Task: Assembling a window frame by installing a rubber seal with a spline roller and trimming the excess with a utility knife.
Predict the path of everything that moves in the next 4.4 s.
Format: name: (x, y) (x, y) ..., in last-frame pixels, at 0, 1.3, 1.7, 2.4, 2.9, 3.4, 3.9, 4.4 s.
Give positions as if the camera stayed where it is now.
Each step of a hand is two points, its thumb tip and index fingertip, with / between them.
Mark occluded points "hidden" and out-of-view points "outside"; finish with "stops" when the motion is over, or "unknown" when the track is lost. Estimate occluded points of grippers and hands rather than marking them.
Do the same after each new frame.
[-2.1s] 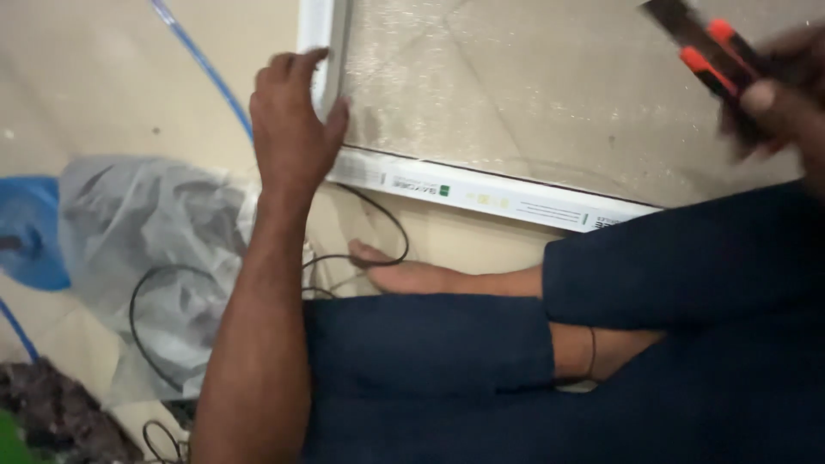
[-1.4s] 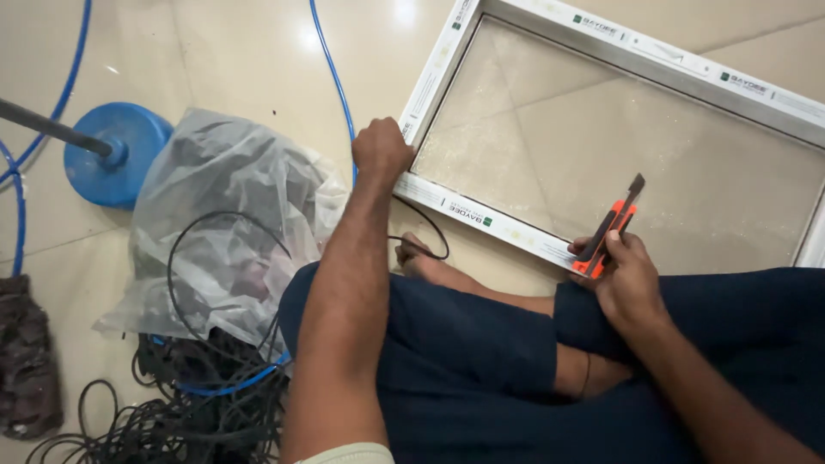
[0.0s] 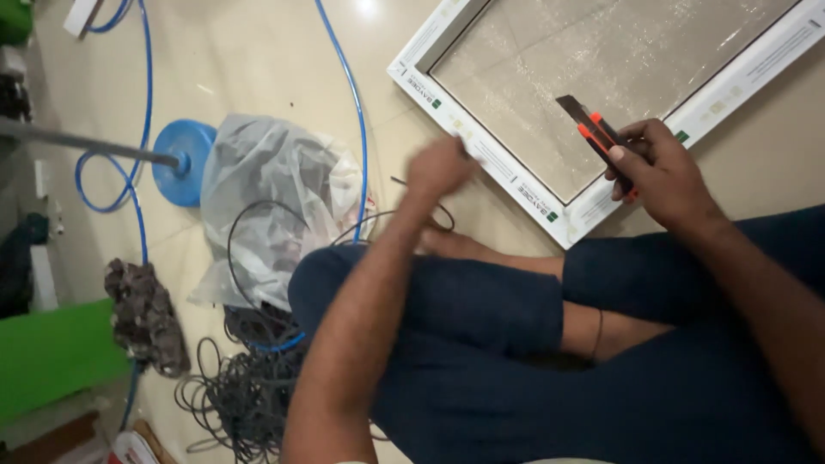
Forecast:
white window frame with mesh screen: (619, 71) (596, 78) (592, 80) (597, 88) (603, 98) (599, 103) stops
orange and black utility knife: (599, 139) (539, 114) (535, 118) (505, 102) (480, 86) (474, 91) stops
left hand: (481, 164)/(463, 157) (434, 103)/(436, 65) (425, 90)/(427, 53) (430, 80)/(412, 83) (430, 72)/(406, 61) (419, 76)/(409, 70) (419, 79)/(410, 68) (426, 84)/(409, 75)
right hand: (614, 153)/(616, 144) (555, 128)/(552, 117) (552, 131)/(550, 119) (517, 113)/(511, 93) (486, 94)/(484, 78) (484, 101)/(479, 85) (482, 101)/(470, 86) (469, 95)/(464, 89)

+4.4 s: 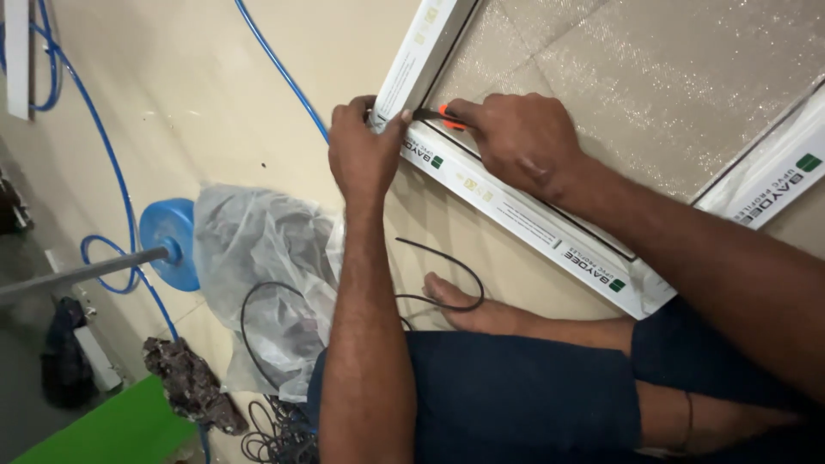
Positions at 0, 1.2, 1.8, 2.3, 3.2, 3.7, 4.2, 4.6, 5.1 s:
white window frame with mesh screen: (632, 90) (637, 96) (632, 98) (633, 96) (631, 96) (630, 101) (645, 118) (630, 114) (625, 111)
orange and black utility knife: (458, 117) (461, 116) (456, 113) (466, 130) (510, 155) (502, 149) (506, 169) (496, 164) (484, 160)
left hand: (400, 110)/(375, 101) (405, 112)/(391, 116) (401, 110)/(390, 114) (399, 111)/(388, 114) (399, 114)/(389, 117) (411, 117)/(390, 107) (418, 114)/(408, 113) (442, 127)/(428, 132) (451, 135)/(429, 151)
right hand: (461, 125)/(452, 112) (475, 130)/(449, 110) (471, 128)/(447, 115) (478, 139)/(458, 121) (523, 161)/(508, 140) (523, 166)/(498, 133) (521, 181)/(500, 157) (512, 196)/(491, 157) (504, 182)/(489, 156)

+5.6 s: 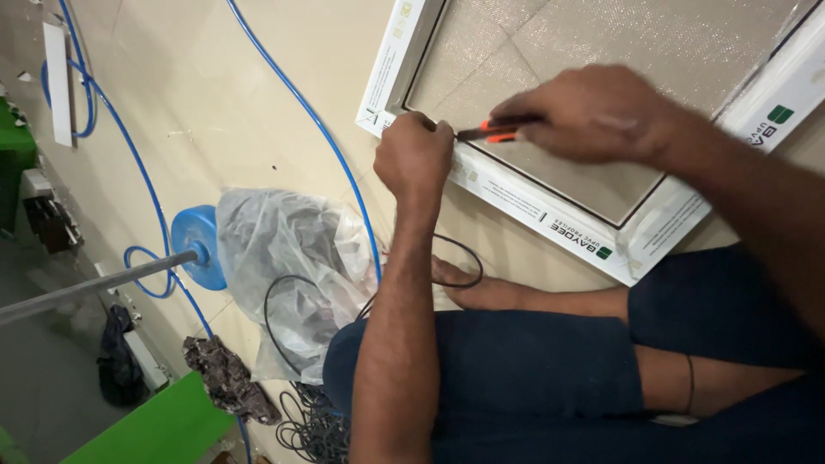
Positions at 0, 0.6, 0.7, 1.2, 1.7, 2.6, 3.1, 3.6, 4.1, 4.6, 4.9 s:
white window frame with mesh screen: (612, 64) (590, 63) (581, 62) (579, 56) (573, 57) (573, 53) (567, 60) (572, 56) (567, 48) (627, 40) (640, 40)
orange and black utility knife: (503, 129) (489, 79) (489, 85) (477, 117) (468, 120) (506, 136) (530, 151) (573, 177) (592, 119) (600, 127) (578, 126)
left hand: (445, 128)/(432, 135) (414, 120)/(410, 131) (404, 116)/(401, 128) (405, 104)/(402, 118) (400, 104)/(398, 118) (398, 96)/(397, 105) (397, 95)/(396, 104) (396, 89)/(395, 101) (424, 122)/(397, 128) (429, 84)/(398, 78) (438, 86)/(393, 66)
right hand: (524, 132)/(508, 109) (502, 92)/(500, 67) (499, 97)/(497, 72) (492, 123)/(476, 103) (493, 128)/(468, 115) (530, 138)/(509, 120) (556, 158)/(530, 143) (605, 174)/(583, 152) (633, 119)/(637, 88) (626, 146)/(640, 118) (604, 146)/(619, 124)

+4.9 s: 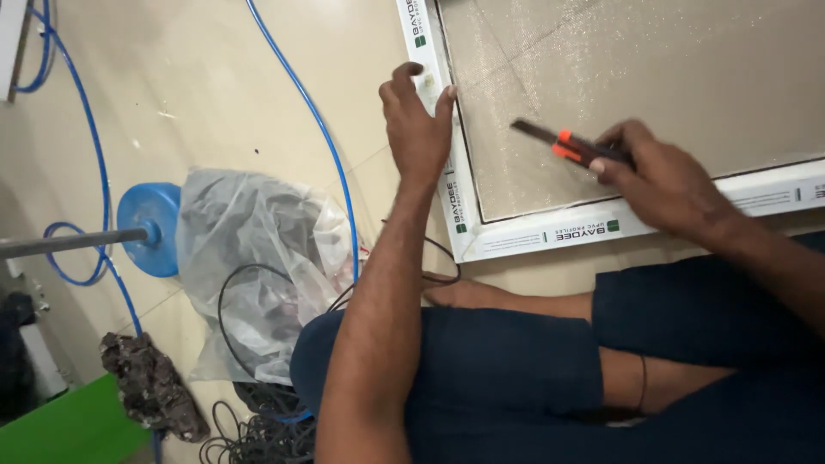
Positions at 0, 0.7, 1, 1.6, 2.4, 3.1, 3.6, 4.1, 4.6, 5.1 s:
white window frame with mesh screen: (638, 77) (634, 92) (630, 92) (613, 95) (596, 96) (596, 91) (600, 74) (621, 44) (684, 31) (633, 20)
orange and black utility knife: (574, 147) (570, 103) (564, 107) (521, 159) (506, 171) (505, 181) (525, 174) (703, 132) (743, 169) (764, 70)
left hand: (449, 90)/(409, 64) (459, 119)/(466, 93) (473, 110)/(461, 116) (447, 93)/(436, 96) (444, 81)/(432, 73) (441, 78)/(431, 71) (437, 73)/(429, 76) (390, 23)/(398, 30) (438, 97)/(412, 104) (453, 131)/(418, 138)
right hand: (596, 168)/(610, 151) (595, 122)/(600, 103) (589, 126)/(594, 106) (539, 167)/(524, 146) (523, 179)/(505, 160) (520, 181)/(499, 169) (550, 181)/(519, 166) (712, 142)/(692, 145) (747, 175)/(727, 171) (764, 73)/(759, 67)

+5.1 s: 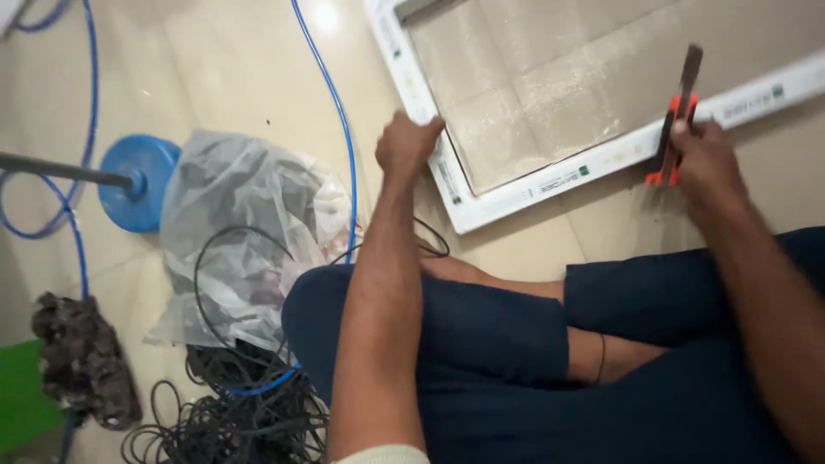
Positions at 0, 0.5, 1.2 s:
white window frame with mesh screen: (593, 64) (561, 73) (552, 67)
orange and black utility knife: (678, 122) (732, 101) (729, 86)
left hand: (445, 123)/(414, 127) (430, 132)/(413, 130) (459, 195)/(441, 196)
right hand: (678, 123)/(675, 121) (725, 113)/(725, 115) (725, 95)/(731, 100)

